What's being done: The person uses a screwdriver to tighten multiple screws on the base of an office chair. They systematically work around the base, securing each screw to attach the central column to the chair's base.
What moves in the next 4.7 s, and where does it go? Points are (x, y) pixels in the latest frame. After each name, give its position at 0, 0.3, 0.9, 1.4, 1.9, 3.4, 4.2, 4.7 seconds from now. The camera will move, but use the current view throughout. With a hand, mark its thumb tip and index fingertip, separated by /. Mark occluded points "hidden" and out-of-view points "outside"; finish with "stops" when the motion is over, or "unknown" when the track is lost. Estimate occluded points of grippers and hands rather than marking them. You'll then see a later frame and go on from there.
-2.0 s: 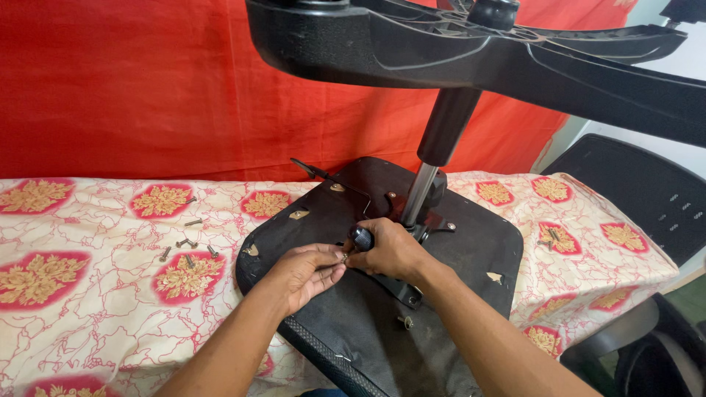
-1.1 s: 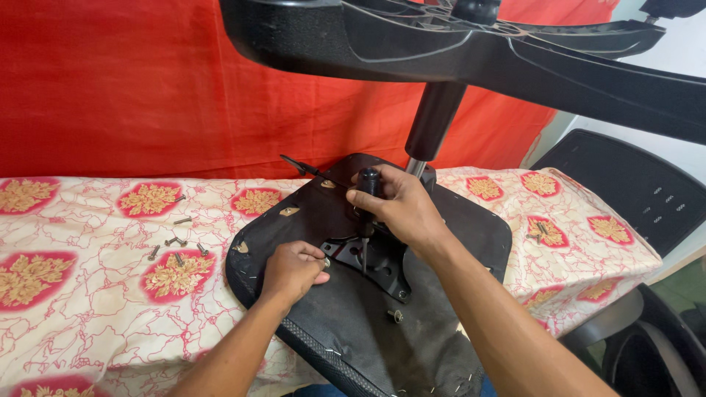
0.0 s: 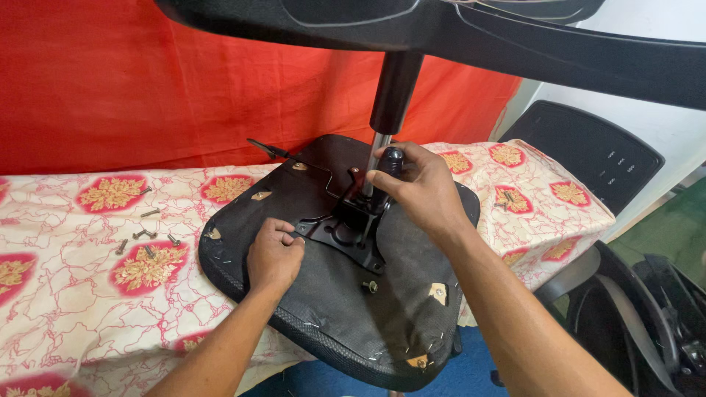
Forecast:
black-handled screwdriver: (383, 183) (404, 182) (411, 189) (426, 198) (422, 198) (432, 146) (423, 144) (426, 145)
black office chair with star base: (365, 198) (384, 203) (408, 202) (423, 197) (410, 201) (404, 185) stops
left hand: (301, 240)/(290, 231) (304, 242)/(290, 232) (321, 246)/(285, 227) (390, 209)/(364, 191) (408, 214)/(399, 208) (403, 188)/(398, 184) (396, 186)/(398, 192) (402, 186)/(400, 187)
right hand: (371, 174)/(376, 155) (394, 172)/(398, 156) (401, 184)/(397, 167) (419, 201)/(412, 180) (417, 201)/(405, 184) (436, 127)/(421, 116) (424, 129)/(409, 121) (428, 132)/(411, 122)

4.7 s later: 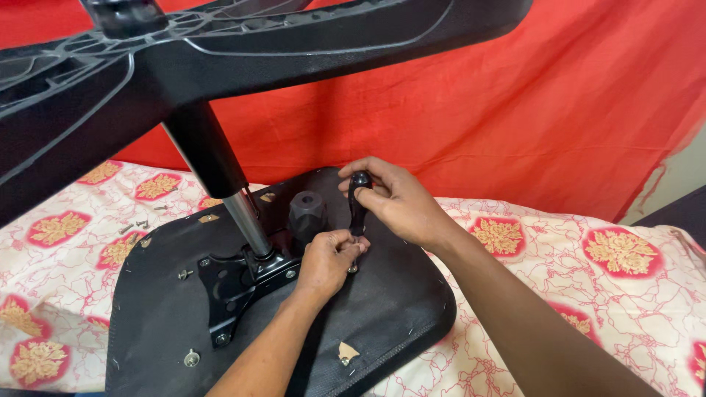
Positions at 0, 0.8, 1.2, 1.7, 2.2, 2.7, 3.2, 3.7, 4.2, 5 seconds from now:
black-handled screwdriver: (357, 210) (353, 213) (358, 214) (356, 219) (361, 216) (361, 219) (355, 217) (363, 221) (372, 221) (363, 217)
left hand: (361, 247)/(363, 248) (359, 230)/(363, 215) (362, 232)/(367, 219) (373, 231)/(376, 217) (366, 231)/(366, 216) (367, 240)/(358, 229) (371, 233)/(366, 224) (368, 241)/(361, 225) (371, 243)/(371, 224) (366, 239)/(364, 220)
right hand: (359, 193)/(343, 176) (355, 203)/(342, 181) (362, 200)/(353, 172) (363, 208)/(351, 177) (349, 214)/(346, 187) (349, 229)/(339, 199) (354, 224)/(345, 198) (364, 215)/(354, 192) (368, 220)/(361, 191) (374, 208)/(362, 190)

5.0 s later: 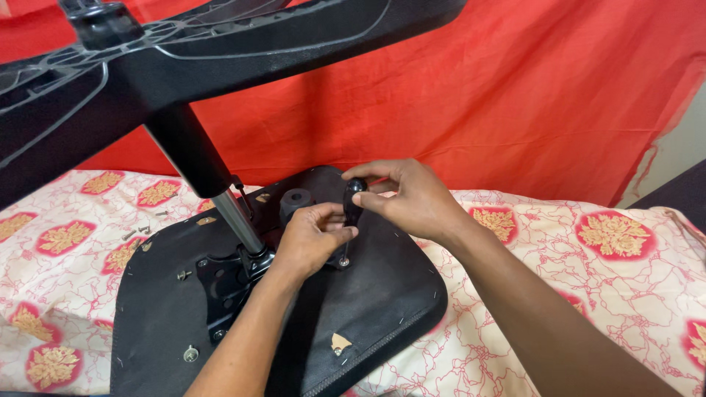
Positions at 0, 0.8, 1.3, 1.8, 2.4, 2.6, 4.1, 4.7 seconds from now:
black-handled screwdriver: (352, 210) (358, 213) (352, 212) (354, 211) (349, 203) (347, 205) (334, 208) (335, 205)
left hand: (358, 232)/(356, 213) (364, 239)/(354, 223) (361, 237)/(358, 230) (361, 232)/(355, 222) (361, 215)/(362, 194) (356, 214)/(355, 196) (343, 219)/(335, 211) (341, 214)/(340, 202)
right hand: (362, 201)/(350, 183) (359, 206)/(356, 180) (353, 204)/(349, 183) (353, 196)/(348, 177) (356, 190)/(343, 165) (344, 196)/(335, 174) (326, 191)/(315, 177) (325, 185)/(330, 171)

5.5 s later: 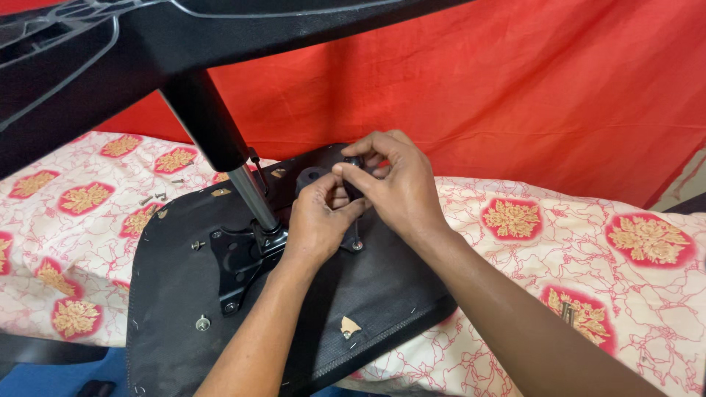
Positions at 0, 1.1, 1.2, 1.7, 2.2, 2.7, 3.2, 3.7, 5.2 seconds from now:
left hand: (365, 205)/(356, 195) (367, 201)/(364, 182) (363, 212)/(370, 180) (365, 190)/(367, 170) (369, 192)/(368, 173) (358, 192)/(357, 186) (362, 196)/(359, 188) (367, 194)/(361, 182) (360, 201)/(347, 197)
right hand: (344, 171)/(352, 158) (339, 171)/(336, 151) (346, 170)/(340, 156) (354, 159)/(352, 138) (342, 168)/(341, 152) (342, 174)/(345, 159) (337, 187)/(348, 165) (352, 168)/(375, 164) (339, 174)/(340, 157)

